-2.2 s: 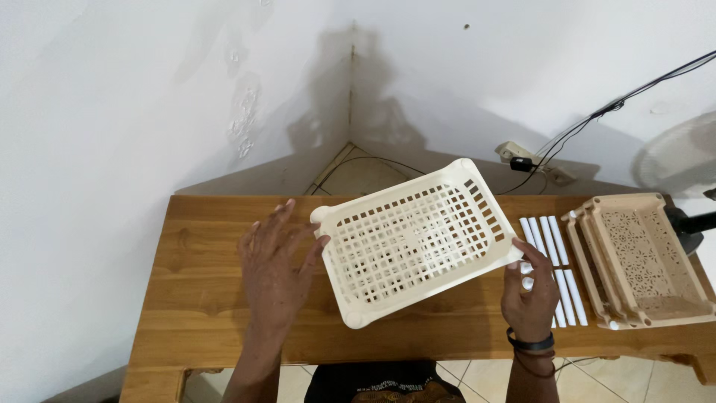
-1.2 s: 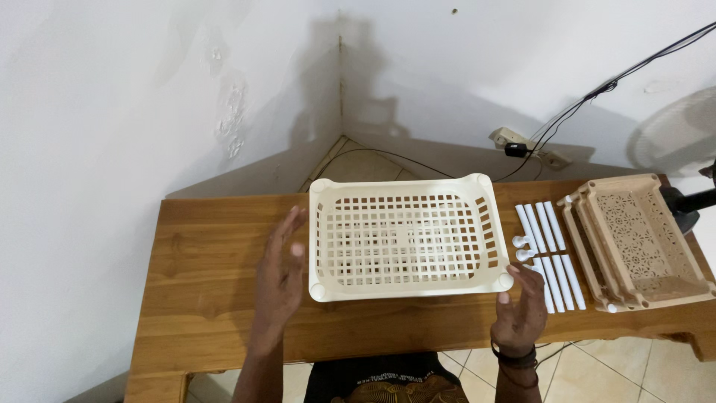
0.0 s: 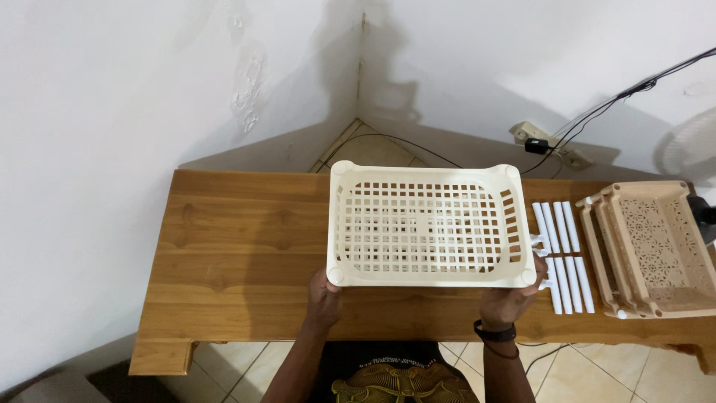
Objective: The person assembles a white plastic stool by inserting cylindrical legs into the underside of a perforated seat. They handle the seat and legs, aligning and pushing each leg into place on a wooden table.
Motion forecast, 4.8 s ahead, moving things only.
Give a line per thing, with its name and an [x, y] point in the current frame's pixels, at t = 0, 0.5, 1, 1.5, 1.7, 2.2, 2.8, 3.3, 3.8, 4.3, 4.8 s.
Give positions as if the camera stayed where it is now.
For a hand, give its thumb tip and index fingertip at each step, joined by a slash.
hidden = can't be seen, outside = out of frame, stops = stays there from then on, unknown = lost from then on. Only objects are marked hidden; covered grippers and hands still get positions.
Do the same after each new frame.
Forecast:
white plastic rack with four legs: [416, 235] [416, 235] [416, 235] [416, 237] [412, 237] [414, 234] [416, 236] [405, 242] [397, 239] stops
left hand: [333, 283]/[355, 261] [343, 284]/[345, 256] [337, 281]/[348, 260] [346, 289]/[355, 269] [332, 269]/[348, 260] [366, 277]/[355, 263] [366, 287]/[356, 259] [313, 176]/[335, 165] [325, 174]/[338, 160] [329, 172]/[339, 179] [324, 170]/[343, 171]
right hand: [532, 287]/[523, 252] [532, 290]/[524, 250] [532, 292]/[525, 252] [473, 300]/[500, 282] [337, 321]/[344, 270] [324, 297]/[325, 256] [315, 294]/[329, 250] [301, 185]/[320, 155] [302, 170]/[323, 156] [307, 164]/[319, 155] [309, 162]/[325, 163]

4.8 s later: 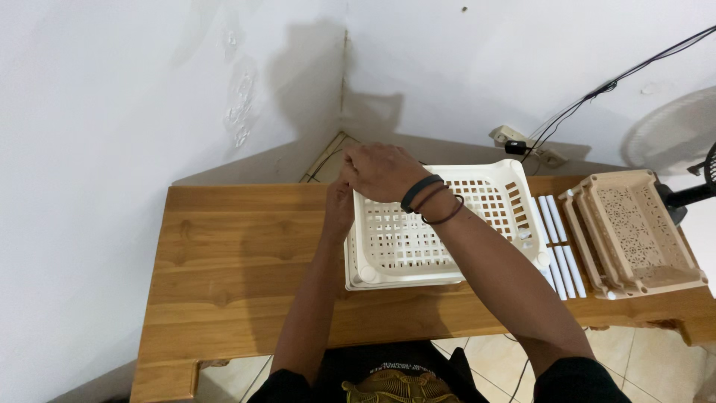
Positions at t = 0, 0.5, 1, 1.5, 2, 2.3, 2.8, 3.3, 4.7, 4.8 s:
white perforated plastic tray: [447, 222] [450, 222] [452, 222] [449, 220] [447, 217] [447, 217] [444, 210] [437, 207] [431, 217] [429, 216]
white plastic rack with four legs: [418, 241] [419, 241] [421, 240] [420, 238] [427, 235] [427, 235] [427, 235] [430, 232] [426, 234] [424, 235]
left hand: [351, 179]/[366, 179] [347, 174]/[365, 183] [349, 170]/[365, 189] [347, 171]/[366, 180] [323, 227]/[310, 200] [483, 286]/[459, 256] [564, 274]/[559, 239] [542, 272]/[560, 248] [558, 280]/[569, 252] [554, 280]/[564, 256]
right hand: [346, 171]/[359, 171] [348, 164]/[358, 168] [350, 157]/[359, 164] [344, 152]/[357, 164] [450, 202]/[456, 175] [531, 237]/[528, 201] [568, 273]/[574, 220] [543, 270]/[560, 221] [521, 282]/[520, 271] [517, 281]/[520, 270]

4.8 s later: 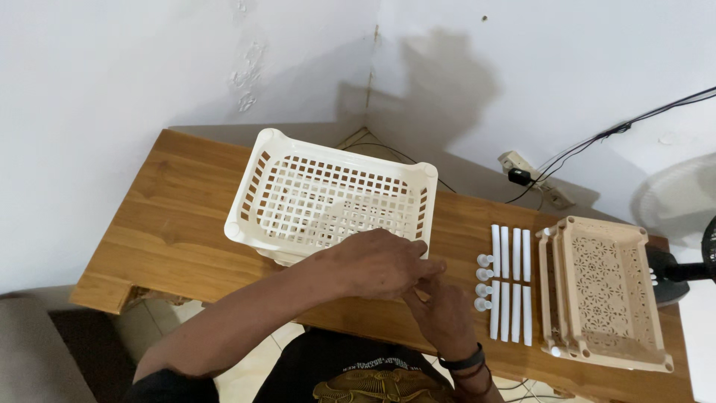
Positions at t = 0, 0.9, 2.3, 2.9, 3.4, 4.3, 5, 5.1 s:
white perforated plastic tray: [333, 201] [341, 220] [339, 211] [335, 204] [332, 204] [328, 196] [314, 203] [317, 203]
white plastic rack with four legs: [339, 223] [341, 236] [333, 230] [335, 217] [332, 215] [323, 223] stops
left hand: [411, 286]/[434, 267] [418, 294]/[430, 282] [424, 186]/[447, 160] [419, 181]/[437, 156] [414, 186]/[436, 161] [415, 176]/[434, 149] [184, 179]/[205, 169] [209, 199]/[240, 196]
right hand: [404, 287]/[416, 279] [400, 272]/[422, 262] [432, 207]/[454, 186] [393, 184]/[412, 159] [397, 187]/[410, 164] [452, 182]/[442, 165] [415, 236]/[420, 216] [414, 238]/[419, 218]

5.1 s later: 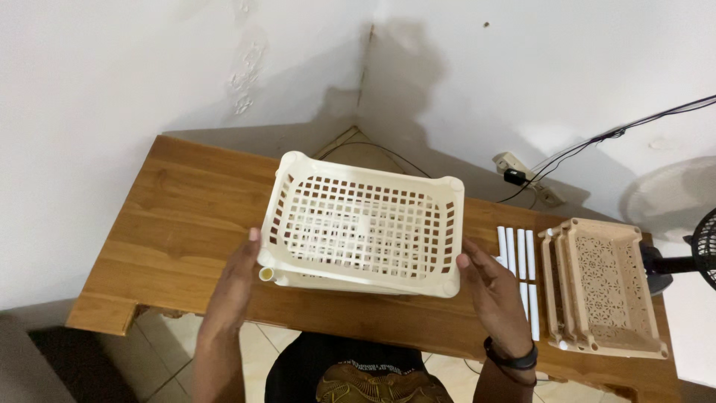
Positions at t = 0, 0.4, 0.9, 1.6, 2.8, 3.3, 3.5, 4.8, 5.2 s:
white perforated plastic tray: [364, 226] [375, 223] [372, 228] [370, 227] [269, 201] [224, 193] [215, 197] [208, 209] [206, 210]
left hand: [254, 226]/[275, 218] [267, 243]/[290, 228] [263, 251]/[288, 233] [259, 247]/[287, 231] [196, 230]/[168, 183] [142, 217]/[138, 159] [126, 212]/[136, 161] [131, 238]/[136, 199] [130, 241]/[132, 203]
right hand: [462, 259]/[457, 236] [481, 246]/[470, 232] [484, 248]/[468, 232] [486, 250]/[472, 231] [354, 246]/[396, 212] [328, 253]/[359, 209] [320, 257]/[339, 212] [294, 253]/[302, 214] [297, 245]/[299, 208]

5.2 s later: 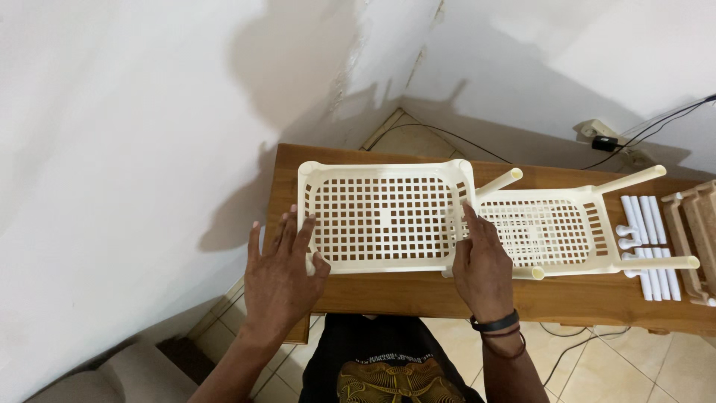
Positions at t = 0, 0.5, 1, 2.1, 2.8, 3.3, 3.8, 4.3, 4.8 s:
left hand: [311, 254]/[306, 216] [314, 248]/[311, 210] [333, 277]/[289, 194] [342, 225]/[298, 195] [338, 268]/[285, 201] [300, 227]/[274, 191] [300, 234]/[274, 202] [299, 245]/[287, 231] [325, 251]/[288, 231]
right hand: [467, 240]/[468, 203] [463, 244]/[463, 210] [492, 241]/[504, 211] [468, 245]/[496, 207] [510, 248]/[488, 213] [461, 243]/[480, 223] [467, 242]/[489, 224] [463, 250]/[482, 229] [460, 253]/[478, 238]

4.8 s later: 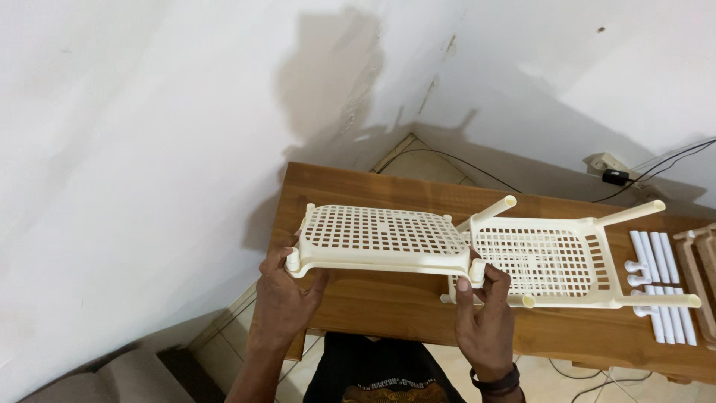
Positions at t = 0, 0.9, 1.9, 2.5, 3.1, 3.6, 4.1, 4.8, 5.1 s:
white perforated plastic tray: [385, 236] [389, 230] [395, 227] [394, 229] [393, 231] [384, 235] [388, 231] [417, 229] [429, 230]
left hand: [328, 268]/[293, 246] [339, 274]/[291, 249] [349, 290]/[311, 220] [347, 292]/[309, 222] [348, 292]/[306, 223] [344, 280]/[306, 221] [332, 244]/[310, 216] [325, 191]/[352, 186] [347, 189]/[378, 188]
right hand: [461, 278]/[480, 264] [450, 286]/[480, 262] [421, 284]/[480, 235] [419, 287]/[474, 235] [418, 285]/[472, 237] [447, 288]/[475, 250] [466, 297]/[479, 267] [392, 305]/[453, 262] [360, 306]/[396, 267]

